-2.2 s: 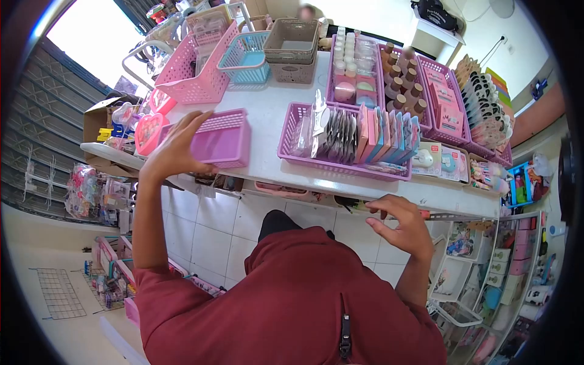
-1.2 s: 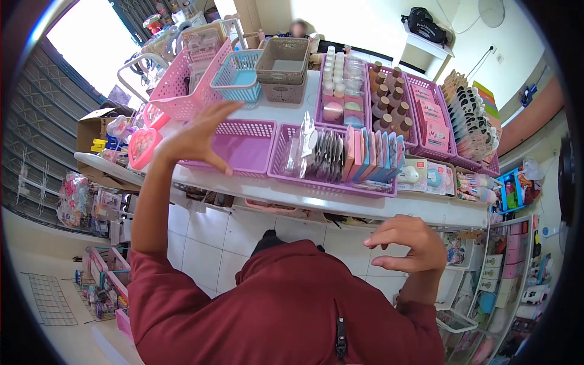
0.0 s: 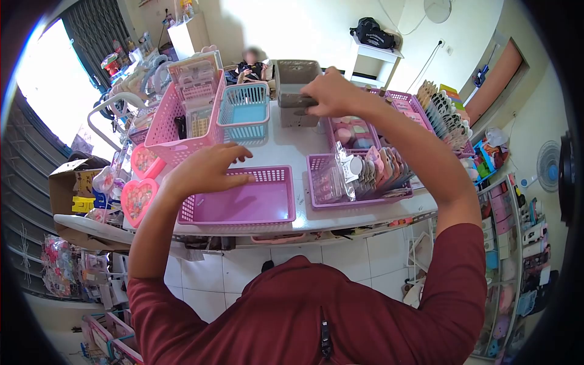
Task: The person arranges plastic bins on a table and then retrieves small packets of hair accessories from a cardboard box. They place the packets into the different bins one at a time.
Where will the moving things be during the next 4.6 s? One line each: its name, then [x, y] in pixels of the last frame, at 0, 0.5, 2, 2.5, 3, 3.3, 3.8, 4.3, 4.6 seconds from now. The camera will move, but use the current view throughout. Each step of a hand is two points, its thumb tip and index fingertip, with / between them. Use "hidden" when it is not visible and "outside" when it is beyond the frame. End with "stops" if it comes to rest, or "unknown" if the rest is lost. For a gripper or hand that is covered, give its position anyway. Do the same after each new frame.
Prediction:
long purple plastic basket: [239, 197] [221, 139] [292, 120] [296, 114] stops
taupe perforated bin: [297, 80] [421, 36] [483, 80] [464, 85] [325, 144] [249, 203] [224, 198] [264, 164] [265, 197]
green perforated bin: hidden hidden [474, 84] [455, 88] [293, 161] [220, 209] [199, 204] [196, 208] [189, 210]
dark gray perforated bin: hidden hidden [465, 87] [447, 91] hidden hidden hidden hidden hidden
taupe perforated bin: [298, 116] [387, 46] [447, 92] [427, 98] hidden hidden hidden hidden hidden
left hand: [250, 177]/[247, 158] [195, 108]/[203, 87] [282, 110]/[280, 104] [324, 119]/[309, 127] [307, 245]/[270, 107] [247, 259]/[201, 168] [217, 243]/[198, 167] [188, 246]/[166, 178] [178, 249]/[163, 181]
right hand: [312, 113]/[311, 102] [423, 78]/[425, 59] [479, 132]/[481, 114] [462, 139]/[464, 126] [357, 201]/[358, 190] [264, 249]/[267, 243] [219, 243]/[227, 237] [263, 213]/[260, 205] [266, 238]/[265, 225]

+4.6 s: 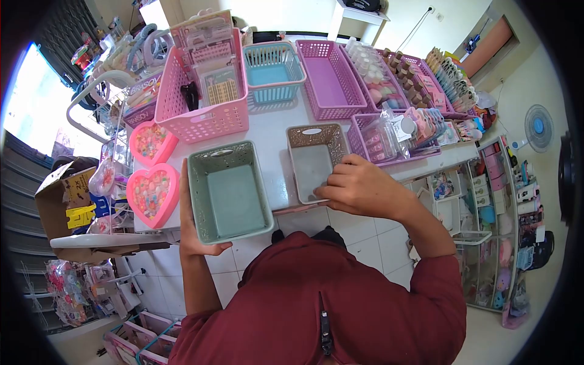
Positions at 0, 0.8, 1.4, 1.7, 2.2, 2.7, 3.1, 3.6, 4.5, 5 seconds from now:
green perforated bin: [230, 192] [252, 108] [251, 166] stops
dark gray perforated bin: hidden [213, 201] [190, 214] [192, 226] [194, 237] [195, 253] [197, 251] [195, 190] [211, 191] [211, 191]
taupe perforated bin: hidden hidden hidden hidden hidden hidden [177, 265] [149, 240] [150, 252] [145, 135]
light blue slotted basket: [273, 72] [273, 72] [273, 72] [273, 72] [273, 72] [273, 72] [273, 72] [273, 72] [265, 62] [282, 55]
left hand: [234, 244]/[188, 163] [227, 250]/[158, 173] [210, 275]/[136, 181] [217, 280]/[139, 191] [208, 291]/[142, 202] [216, 310]/[146, 209] [220, 298]/[137, 212] [162, 286]/[89, 222] [120, 236]/[85, 220] [93, 232]/[77, 79]
right hand: [328, 206]/[326, 193] [271, 164]/[270, 161] [222, 264]/[213, 240] [212, 275]/[216, 265] [217, 284]/[212, 276] [209, 285]/[166, 243] [223, 283]/[172, 215] [210, 224]/[191, 168] [281, 80]/[280, 74] [294, 59]/outside

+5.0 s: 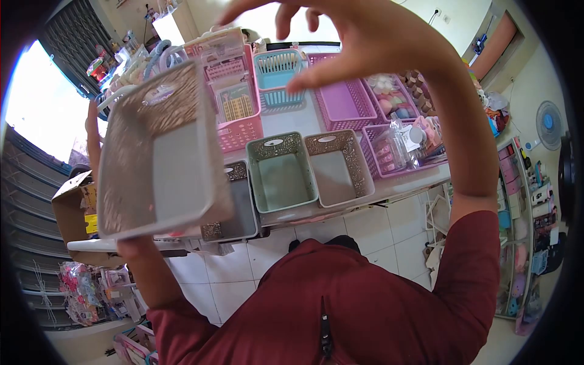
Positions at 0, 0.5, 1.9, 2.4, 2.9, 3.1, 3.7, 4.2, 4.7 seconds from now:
taupe perforated bin: [339, 168] [339, 168] [339, 168] [339, 168] [339, 168] [339, 168] [339, 193] [343, 183] [350, 181]
green perforated bin: [281, 172] [281, 172] [281, 203] [284, 203] [285, 202] [286, 202] [284, 197] [285, 191] [295, 190]
taupe perforated bin: [164, 151] [361, 59] [288, 123] stops
light blue slotted basket: [279, 79] [279, 79] [279, 79] [282, 68] [284, 71] stops
left hand: [120, 235]/[98, 100] [309, 239]/[314, 179] [323, 250]/[322, 248] [329, 248]/[327, 247] unknown
right hand: [296, 83]/[243, 28] [395, 85]/[396, 73] [321, 146]/[319, 140] [313, 80]/[301, 79] [314, 87]/[301, 83] [320, 84]/[309, 75] [371, 236]/[377, 227] [377, 216]/[379, 212] [377, 214]/[378, 209]

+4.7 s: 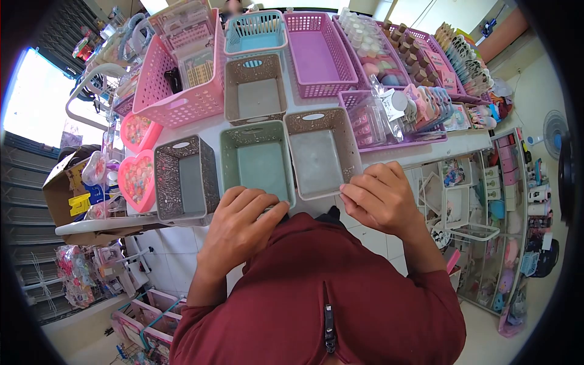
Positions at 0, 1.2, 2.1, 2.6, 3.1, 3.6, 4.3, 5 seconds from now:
taupe perforated bin: [321, 153] [321, 149] [321, 149] [321, 149] [321, 149] [321, 149] [308, 150] [294, 150]
green perforated bin: [256, 162] [258, 158] [258, 158] [258, 158] [252, 163] [228, 166] [222, 166] [222, 166]
dark gray perforated bin: [186, 179] [186, 179] [187, 168] [189, 150] [169, 162] stops
left hand: [275, 218]/[285, 207] [275, 211]/[280, 198] [205, 212]/[207, 202] [204, 191]/[207, 182] [186, 203]/[188, 189] [189, 210]/[184, 195] [208, 216]/[206, 206] [213, 215]/[208, 205]
right hand: [349, 195]/[349, 190] [341, 203]/[343, 181] [271, 51]/[261, 42] [282, 206]/[278, 186] [277, 213]/[281, 212] [261, 211]/[253, 208] [311, 212]/[298, 201] [300, 210]/[289, 204]

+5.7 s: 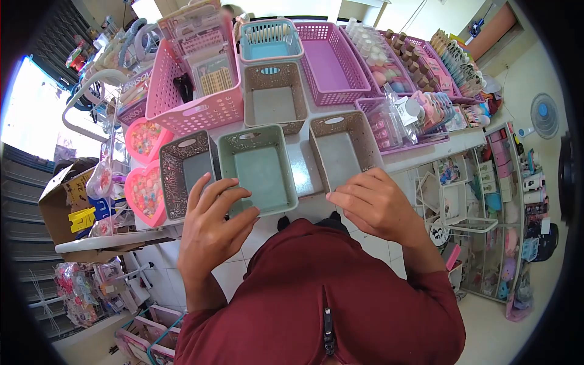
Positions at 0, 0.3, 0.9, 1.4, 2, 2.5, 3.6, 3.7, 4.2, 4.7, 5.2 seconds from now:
left hand: [249, 222]/[253, 214] [256, 222]/[260, 215] [253, 223]/[259, 219] [255, 223]/[260, 219] [261, 226]/[261, 221] [261, 223]/[263, 218] [286, 311]/[286, 314] [289, 305]/[292, 307] [252, 316]/[264, 309] [212, 327]/[222, 321] [87, 283]/[90, 283]
right hand: [344, 207]/[334, 199] [326, 172]/[319, 158] [305, 128]/[302, 126] [323, 126]/[322, 119] [287, 126]/[285, 119] [351, 206]/[352, 186] [357, 245]/[356, 243] [361, 242]/[361, 238] [306, 248]/[308, 243] [198, 284]/[205, 272] [121, 292]/[127, 290]

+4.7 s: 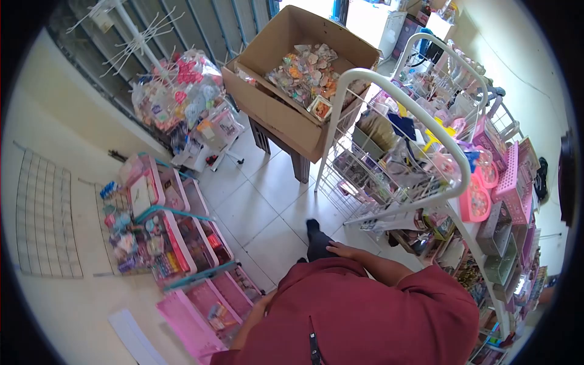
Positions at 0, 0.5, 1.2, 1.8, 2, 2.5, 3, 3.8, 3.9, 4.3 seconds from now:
packet of orange hair ties: hidden hidden hidden [298, 64] [282, 89] [373, 297] [396, 332] [522, 307] [531, 298] [526, 279]
packet of multicolored hair ties: hidden hidden hidden [279, 56] [279, 54] [378, 250] [425, 302] [475, 311] [478, 312] [485, 316]
left hand: [282, 283]/[288, 286] [258, 114]/[259, 119] [288, 62]/[289, 60] [277, 60]/[273, 57] [278, 55]/[281, 51] [388, 243]/[390, 247] [424, 303]/[423, 302] [475, 310]/[477, 307] [479, 311]/[480, 308] [485, 310]/[487, 309]
right hand: [325, 246]/[329, 242] [273, 170]/[271, 174] [325, 89]/[333, 87] [303, 68]/[308, 69] [285, 94]/[290, 95] [365, 294]/[380, 293] [396, 332]/[397, 328] [516, 311]/[523, 306] [527, 302]/[532, 296] [527, 274]/[529, 268]

